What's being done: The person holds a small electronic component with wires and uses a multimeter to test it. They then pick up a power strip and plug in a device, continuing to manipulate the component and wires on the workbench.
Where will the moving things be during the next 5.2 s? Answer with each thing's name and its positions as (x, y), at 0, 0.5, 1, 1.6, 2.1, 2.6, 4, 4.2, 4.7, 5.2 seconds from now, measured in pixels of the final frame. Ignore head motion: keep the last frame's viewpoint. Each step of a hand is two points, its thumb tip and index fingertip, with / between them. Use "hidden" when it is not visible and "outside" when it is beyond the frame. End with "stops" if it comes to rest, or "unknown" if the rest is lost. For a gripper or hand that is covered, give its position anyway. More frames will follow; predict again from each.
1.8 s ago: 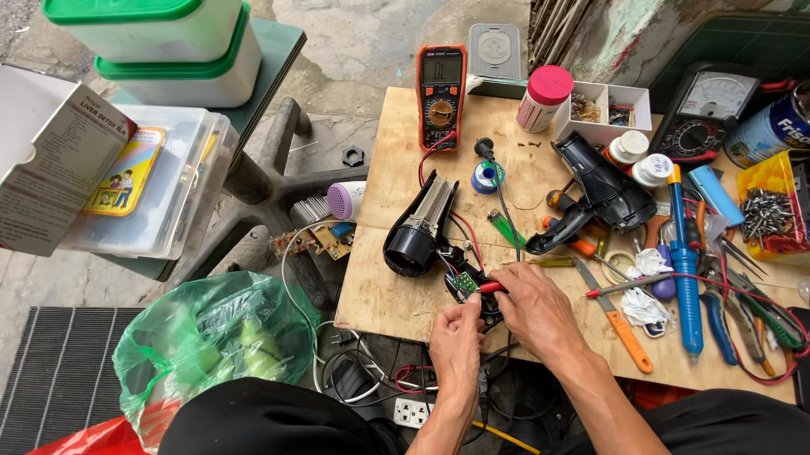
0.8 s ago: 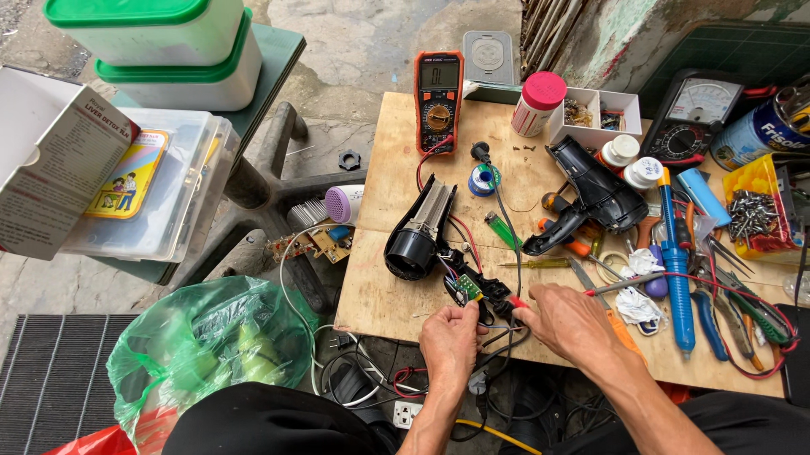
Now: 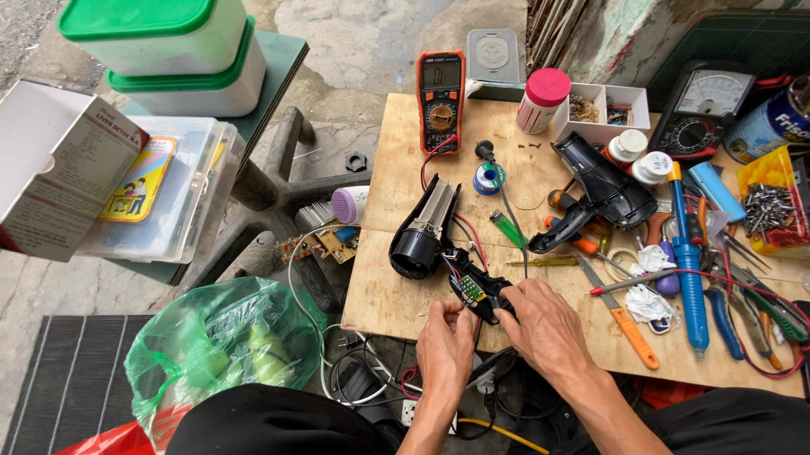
small switch circuit board with wires: (470, 291) (465, 285) (465, 287) (454, 272) (455, 276) (455, 278) (453, 286) (454, 284) (454, 290) (457, 293)
left hand: (464, 313)/(461, 311) (478, 278)/(455, 293) (462, 280)/(452, 280) (442, 282)/(456, 270) (440, 281)/(461, 278) (440, 283)/(453, 276) (442, 289)/(450, 282) (444, 289)/(449, 284) (442, 290)/(453, 285) (444, 296)/(455, 287)
right hand: (499, 315)/(506, 302) (512, 367)/(535, 376) (560, 321)/(562, 344) (476, 299)/(484, 309) (468, 280)/(472, 290) (468, 277)/(473, 293) (451, 294)/(446, 275) (452, 292)/(445, 281) (457, 299)/(451, 270) (453, 300)/(452, 277)

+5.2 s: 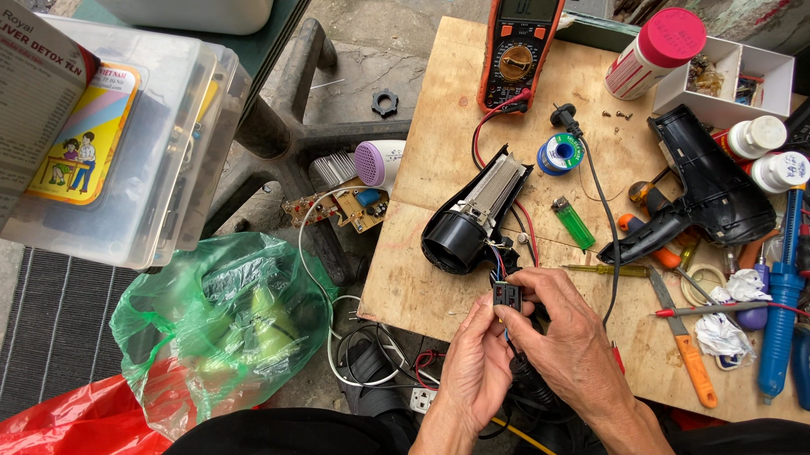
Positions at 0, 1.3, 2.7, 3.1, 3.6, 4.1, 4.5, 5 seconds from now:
left hand: (491, 298)/(503, 287) (491, 297)/(497, 292) (495, 294)/(503, 285) (498, 297)/(503, 290) (500, 298)/(505, 288) (514, 303)/(513, 283) stops
right hand: (506, 312)/(509, 284) (510, 312)/(510, 282) (507, 322)/(514, 294) (519, 312)/(517, 299) (524, 305)/(514, 278) (534, 288)/(518, 276) (525, 296)/(514, 280) (522, 297)/(512, 282)

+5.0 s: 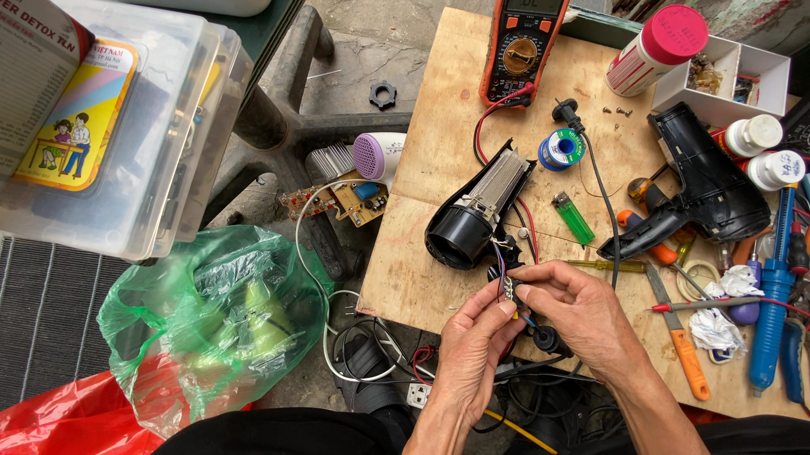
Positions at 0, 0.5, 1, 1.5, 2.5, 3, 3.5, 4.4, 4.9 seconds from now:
left hand: (511, 304)/(508, 280) (511, 304)/(507, 280) (510, 306)/(504, 278) (510, 306)/(504, 279) (511, 305)/(503, 278) (512, 304)/(505, 278) (509, 305)/(503, 280) (500, 294)/(500, 282) (480, 290)/(489, 284)
right hand: (521, 293)/(510, 278) (519, 293)/(509, 277) (517, 295)/(505, 274) (519, 295)/(506, 276) (520, 292)/(504, 277) (517, 293)/(505, 276) (522, 290)/(506, 276) (507, 311)/(513, 291) (517, 319)/(524, 295)

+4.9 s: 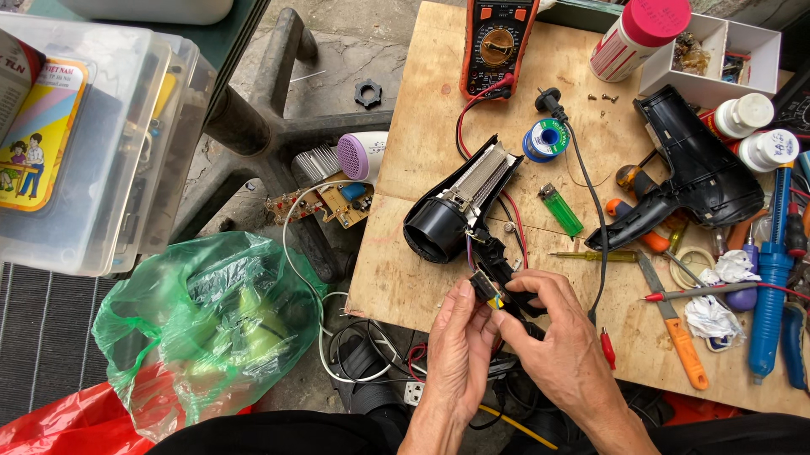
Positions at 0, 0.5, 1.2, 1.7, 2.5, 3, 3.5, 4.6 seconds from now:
right hand: (502, 314)/(508, 290) (525, 328)/(509, 328) (484, 391)/(489, 351) (488, 314)/(488, 280) (479, 313)/(471, 276) (478, 311)/(470, 275) (478, 311)/(470, 274) (494, 309)/(472, 270)

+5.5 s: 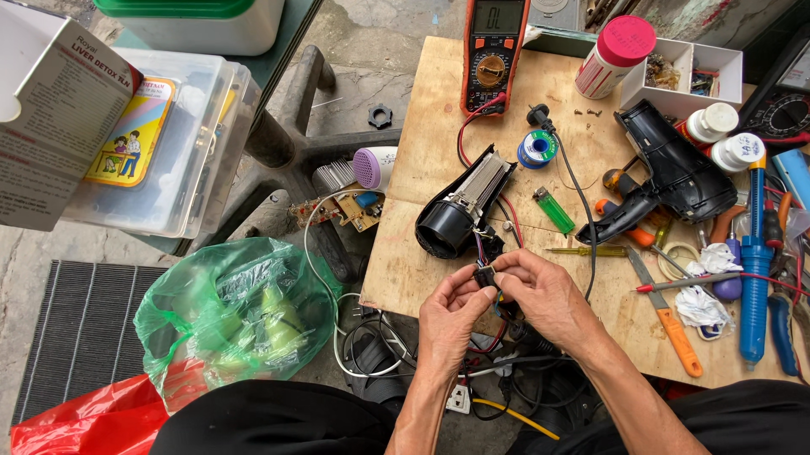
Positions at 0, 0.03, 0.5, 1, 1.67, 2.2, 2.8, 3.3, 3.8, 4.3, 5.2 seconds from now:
left hand: (493, 291)/(477, 268) (492, 291)/(477, 268) (480, 279)/(476, 265) (476, 276)/(473, 266) (477, 273)/(479, 267) (477, 280)/(480, 265) stops
right hand: (500, 279)/(491, 275) (501, 277)/(491, 274) (503, 269)/(488, 268) (504, 287)/(491, 254) (505, 285)/(491, 262) (504, 291)/(492, 266) (504, 296)/(496, 269) (505, 294)/(497, 267) (503, 295)/(495, 269) (507, 298)/(498, 270) (509, 300)/(502, 272)

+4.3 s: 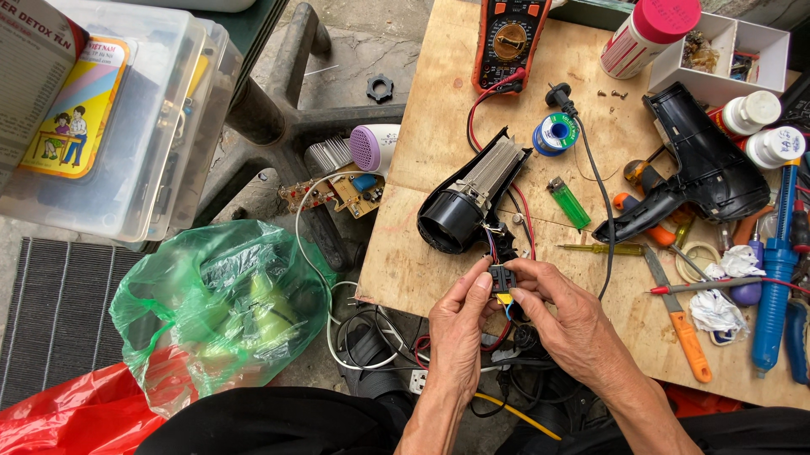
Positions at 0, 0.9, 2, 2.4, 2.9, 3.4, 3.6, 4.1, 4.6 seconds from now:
small switch circuit board with wires: (502, 282) (504, 282) (502, 284) (504, 284) (502, 283) (503, 283) (504, 282) (512, 281) (520, 275)
left hand: (487, 279)/(489, 260) (489, 282)/(492, 260) (489, 282)/(493, 263) (489, 283)/(492, 262) (488, 282)/(492, 261) (490, 280)/(492, 260) (494, 280)/(493, 259) (501, 283)/(498, 268) (512, 279)/(507, 270)
right hand: (517, 298)/(508, 267) (519, 300)/(513, 269) (516, 303)/(510, 273) (516, 302)/(513, 283) (512, 302)/(510, 266) (513, 299)/(510, 270) (515, 297)/(512, 269) (526, 290)/(521, 261) (533, 271)/(527, 272)

